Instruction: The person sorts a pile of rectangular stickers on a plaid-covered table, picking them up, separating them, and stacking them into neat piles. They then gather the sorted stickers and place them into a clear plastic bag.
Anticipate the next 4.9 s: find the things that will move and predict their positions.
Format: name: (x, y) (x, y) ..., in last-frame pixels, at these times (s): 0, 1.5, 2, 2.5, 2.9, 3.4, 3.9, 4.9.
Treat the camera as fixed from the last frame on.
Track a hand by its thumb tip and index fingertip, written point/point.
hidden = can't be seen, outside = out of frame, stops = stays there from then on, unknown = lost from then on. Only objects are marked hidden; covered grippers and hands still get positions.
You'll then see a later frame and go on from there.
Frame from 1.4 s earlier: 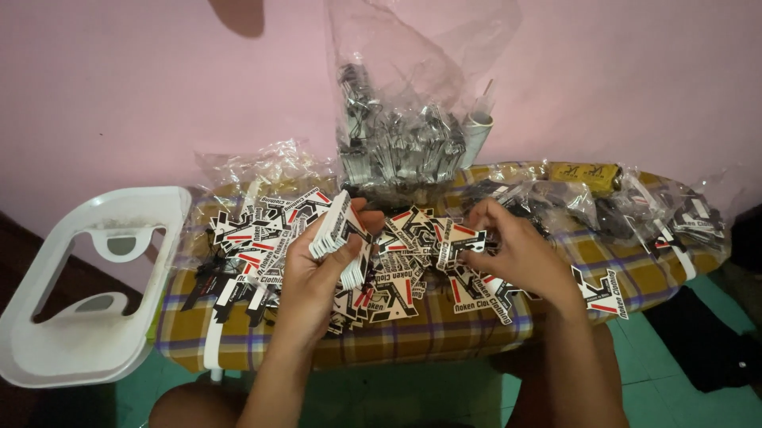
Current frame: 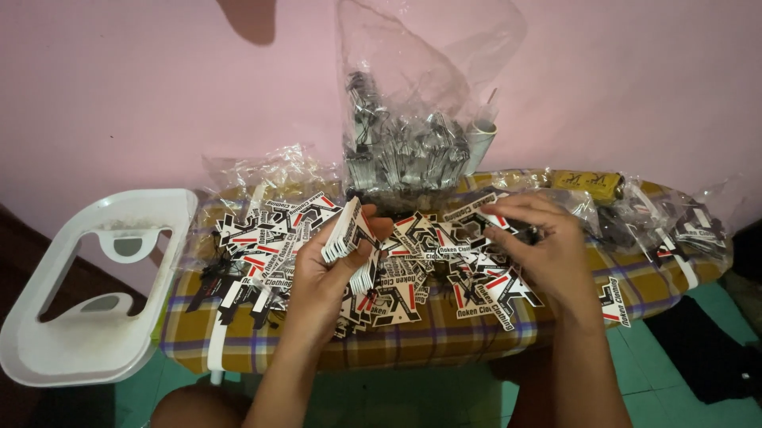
stack of logo stickers: (352, 241) (381, 258) (387, 262) (398, 271) (392, 262) (365, 254) (354, 253) (361, 257)
single logo sticker: (479, 218) (406, 243) hidden hidden hidden hidden hidden hidden
left hand: (370, 242)/(372, 211) (390, 269)/(367, 240) (393, 280)/(385, 236) (423, 292)/(422, 247) (414, 273)/(426, 247) (386, 261)/(382, 230) (382, 262)/(371, 213) (383, 263)/(380, 217)
right hand: (485, 234)/(490, 209) (424, 257)/(423, 237) (419, 251)/(421, 247) (423, 260)/(425, 255) (415, 252)/(410, 251) (430, 239)/(415, 247) (378, 280)/(389, 243) (385, 279)/(379, 254)

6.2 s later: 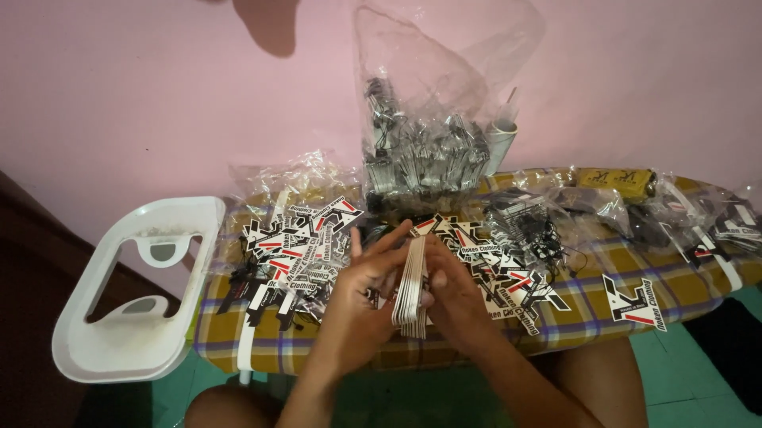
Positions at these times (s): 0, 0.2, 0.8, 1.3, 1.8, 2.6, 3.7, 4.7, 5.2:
stack of logo stickers: (412, 285) (410, 285) (398, 275) (457, 229) (489, 209) (485, 213) (681, 172) (700, 202) (600, 205)
left hand: (401, 308)/(418, 238) (427, 290)/(426, 241) (427, 285)/(407, 229) (343, 256)/(328, 218) (237, 245)/(211, 232) (230, 233)/(229, 218) (277, 229)/(267, 207) (378, 294)/(367, 254) (371, 284)/(377, 265)
right hand: (438, 277)/(413, 241) (430, 273)/(416, 244) (417, 278)/(414, 278) (465, 244)/(467, 254) (504, 216)/(515, 242) (499, 220)/(511, 242) (690, 190)/(694, 230) (713, 213)/(702, 211) (614, 216)/(626, 243)

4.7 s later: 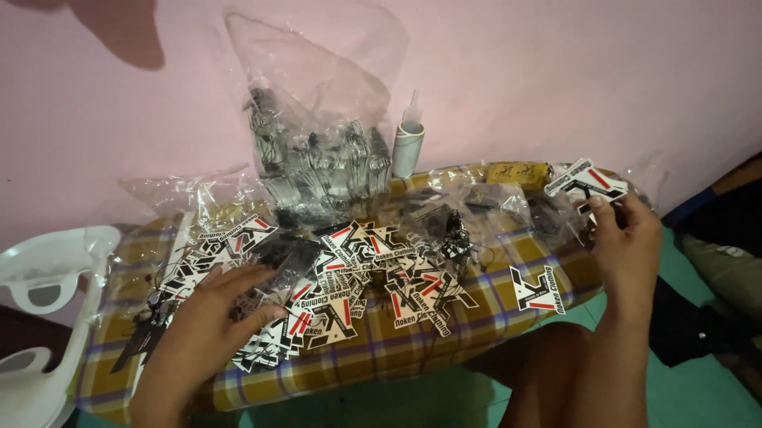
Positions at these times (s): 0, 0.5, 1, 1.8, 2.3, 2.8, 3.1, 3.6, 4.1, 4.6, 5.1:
stack of logo stickers: (587, 188) (496, 199) (459, 200) (421, 204) (406, 212) (379, 228) (389, 221) (390, 221) (390, 217) (435, 193) (555, 162)
large clear plastic bag: (208, 244) (208, 244) (208, 244) (186, 237) (176, 203) (138, 190) (111, 238) stops
small clear plastic bag: hidden hidden hidden hidden hidden hidden hidden (197, 195) (145, 156) (236, 222) (453, 184)
left hand: (285, 312)/(276, 270) (278, 302)/(287, 280) (204, 285)/(223, 250) (107, 249)/(111, 246) (123, 176)/(107, 172) (112, 153)/(88, 130) (109, 214)/(40, 145) (210, 216)/(174, 204) (136, 140)/(126, 141) (186, 189)/(188, 193) (420, 156)/(438, 165)
right hand: (597, 197)/(590, 196) (507, 209)/(522, 234) (471, 210)/(470, 211) (432, 212)/(439, 229) (413, 231)/(420, 229) (392, 233)/(402, 222) (404, 226)/(412, 224) (402, 222)/(417, 229) (402, 226)/(410, 234) (448, 206)/(444, 209) (566, 175)/(571, 206)

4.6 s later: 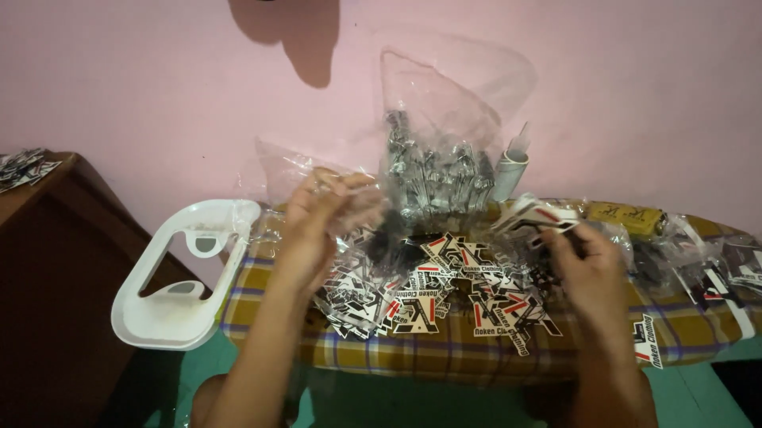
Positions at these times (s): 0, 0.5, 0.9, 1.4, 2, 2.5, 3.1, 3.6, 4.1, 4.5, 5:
stack of logo stickers: (536, 219) (671, 208) (654, 208) (596, 211) (542, 223) (479, 254) (575, 224) (510, 243) (561, 233) (582, 221) (583, 212)
large clear plastic bag: (304, 208) (304, 208) (304, 208) (308, 205) (294, 149) (203, 153) (320, 235) (349, 261) (371, 254) (375, 269) (359, 245)
small clear plastic bag: (363, 214) (553, 214) (557, 225) hidden hidden hidden hidden hidden hidden hidden hidden
left hand: (344, 183)/(343, 186) (528, 184)/(544, 194) (440, 217)/(461, 199) (259, 183)/(254, 183) (213, 70)/(224, 54) (110, 196)/(105, 217) (250, 277)/(228, 240) (294, 285)/(272, 292) (285, 277)/(281, 257) (291, 296)/(293, 285) (244, 282)/(260, 260)
right hand: (547, 233)/(542, 235) (681, 223)/(683, 255) (662, 221)/(653, 232) (605, 226)/(598, 226) (556, 234)/(549, 243) (493, 267)/(479, 227) (583, 236)/(567, 226) (529, 258)/(513, 252) (572, 245)/(566, 246) (591, 237)/(598, 259) (597, 228)/(580, 231)

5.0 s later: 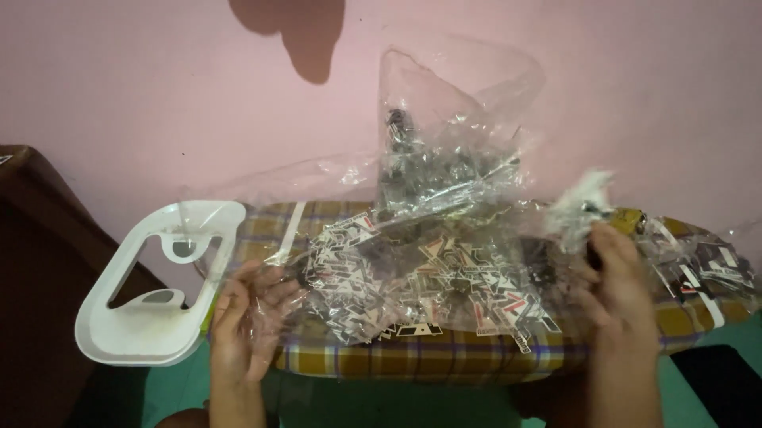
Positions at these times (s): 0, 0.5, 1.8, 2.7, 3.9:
stack of logo stickers: (580, 212) (558, 259) (426, 286) (425, 294) (410, 317)
large clear plastic bag: (381, 244) (376, 260) (437, 310) (467, 300) (460, 308)
left hand: (243, 286)/(258, 262) (261, 282)/(279, 261) (336, 328)/(357, 270) (440, 336)/(443, 310) (352, 321)/(368, 289)
right hand: (594, 227)/(576, 230) (580, 273)/(591, 303) (442, 295)/(429, 286) (440, 314)/(440, 340) (419, 336)/(418, 316)

